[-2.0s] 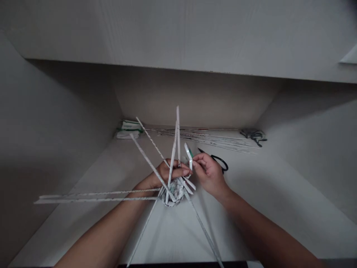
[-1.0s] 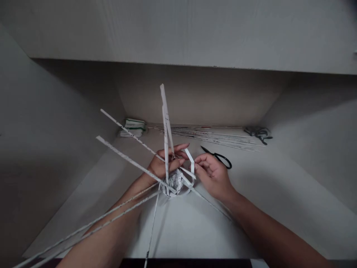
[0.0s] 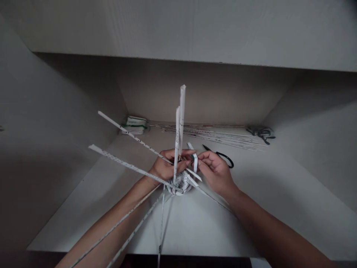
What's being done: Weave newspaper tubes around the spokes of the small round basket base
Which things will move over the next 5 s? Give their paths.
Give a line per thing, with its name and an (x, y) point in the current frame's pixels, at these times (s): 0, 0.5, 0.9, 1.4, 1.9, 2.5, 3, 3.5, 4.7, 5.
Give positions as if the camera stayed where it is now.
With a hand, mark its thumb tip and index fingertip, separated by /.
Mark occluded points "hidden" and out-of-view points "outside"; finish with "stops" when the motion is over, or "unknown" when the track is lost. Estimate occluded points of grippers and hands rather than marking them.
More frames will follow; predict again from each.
woven newspaper basket with long spokes: (180, 183) (179, 184) (178, 186) (178, 186) (178, 185) (179, 186) (178, 187) (177, 189) (172, 185) (170, 183)
left hand: (191, 165)/(194, 152) (191, 165)/(194, 149) (193, 167)/(198, 160) (193, 166)/(196, 156) (192, 165)/(195, 150) (193, 165)/(196, 154) (193, 164)/(195, 153) (193, 167)/(197, 155) (189, 162)/(194, 154) (188, 159)/(192, 151)
right hand: (196, 161)/(198, 162) (196, 161)/(198, 162) (196, 161)/(197, 160) (197, 161)/(200, 158) (193, 166)/(195, 166) (197, 167)/(199, 169) (197, 165)/(200, 170) (197, 164)/(197, 167) (196, 160)/(195, 163) (194, 165)/(196, 170)

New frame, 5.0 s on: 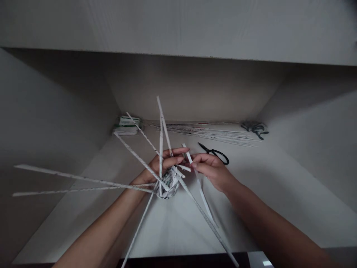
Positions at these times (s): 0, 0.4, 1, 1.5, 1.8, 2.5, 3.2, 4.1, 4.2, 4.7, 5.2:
woven newspaper basket with long spokes: (167, 185) (168, 181) (167, 179) (166, 179) (165, 176) (160, 176) (160, 180) (160, 183) stops
black scissors: (215, 154) (215, 154) (215, 154) (215, 154) (214, 155) (211, 156) (209, 163) (209, 165) (209, 166) stops
left hand: (185, 158)/(189, 150) (183, 157)/(185, 149) (183, 156)/(186, 149) (181, 156)/(184, 151) (179, 152)/(183, 146) (177, 151)/(182, 144) (177, 154)/(183, 149) (180, 157)/(185, 152) (180, 158)/(185, 152) (182, 161)/(187, 156) (182, 160)/(188, 156)
right hand: (191, 164)/(194, 169) (188, 170)/(189, 173) (188, 173)/(185, 176) (186, 170)/(184, 173) (214, 157)/(215, 155) (206, 164)/(210, 158) (203, 172)/(209, 164) (203, 175)/(210, 167) (202, 177)/(209, 168) (202, 176)/(210, 173) (205, 172)/(209, 172)

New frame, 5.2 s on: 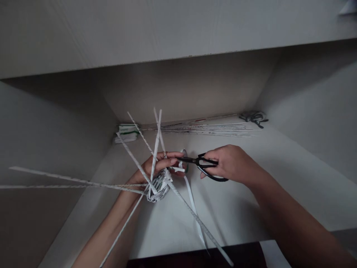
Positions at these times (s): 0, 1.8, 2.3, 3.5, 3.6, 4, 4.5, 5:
woven newspaper basket with long spokes: (158, 187) hidden (151, 162) (162, 180) (161, 181) (161, 183) (162, 185) (165, 185)
right hand: (203, 169)/(207, 168) (173, 134)/(173, 133) (169, 132)/(169, 132) (192, 156)/(184, 154) (191, 157)/(184, 155) (190, 157)/(184, 156) (190, 159)/(184, 158) (188, 160)/(185, 161)

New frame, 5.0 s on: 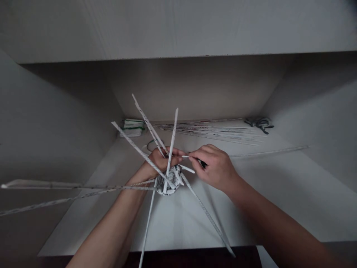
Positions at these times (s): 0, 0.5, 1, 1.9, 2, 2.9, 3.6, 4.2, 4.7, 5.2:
long rolled newspaper tube: (245, 155) (246, 163) (247, 164) (251, 164) (252, 165) (253, 164) (250, 167) (249, 166) (252, 167) (254, 169)

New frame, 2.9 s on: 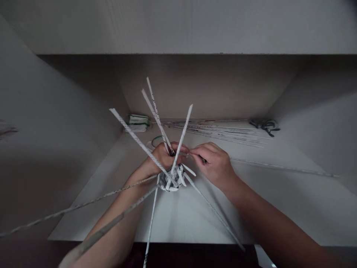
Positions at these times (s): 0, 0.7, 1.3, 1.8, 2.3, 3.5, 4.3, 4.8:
long rolled newspaper tube: (258, 165) (255, 168) (255, 167) (257, 167) (259, 170) (256, 172) (264, 178) (266, 180)
left hand: (186, 158)/(187, 153) (185, 156)/(188, 152) (186, 158)/(189, 153) (186, 156)/(191, 152) (185, 154)/(190, 154) (188, 155)/(187, 153) (188, 157)/(183, 147) (188, 157)/(185, 153)

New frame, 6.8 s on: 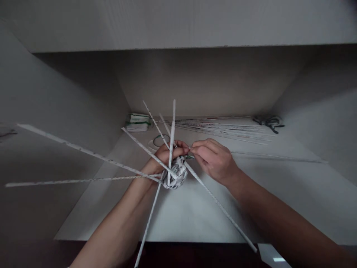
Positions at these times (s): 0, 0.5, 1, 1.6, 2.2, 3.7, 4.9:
woven newspaper basket with long spokes: (174, 174) (174, 177) (173, 177) (173, 177) (172, 177) (174, 175) (172, 160)
long rolled newspaper tube: (257, 156) (254, 163) (261, 170) (262, 168) (251, 148) (265, 144) (263, 149)
left hand: (188, 150)/(186, 150) (190, 153)/(185, 151) (192, 155)/(186, 153) (190, 154)/(186, 151) (189, 152)/(185, 151) (191, 150)/(188, 148) (179, 140)/(176, 146)
right hand: (195, 153)/(190, 156) (194, 152)/(194, 158) (193, 153)/(194, 157) (193, 152)/(193, 153) (198, 152)/(194, 156) (197, 150)/(192, 151) (202, 150)/(192, 148)

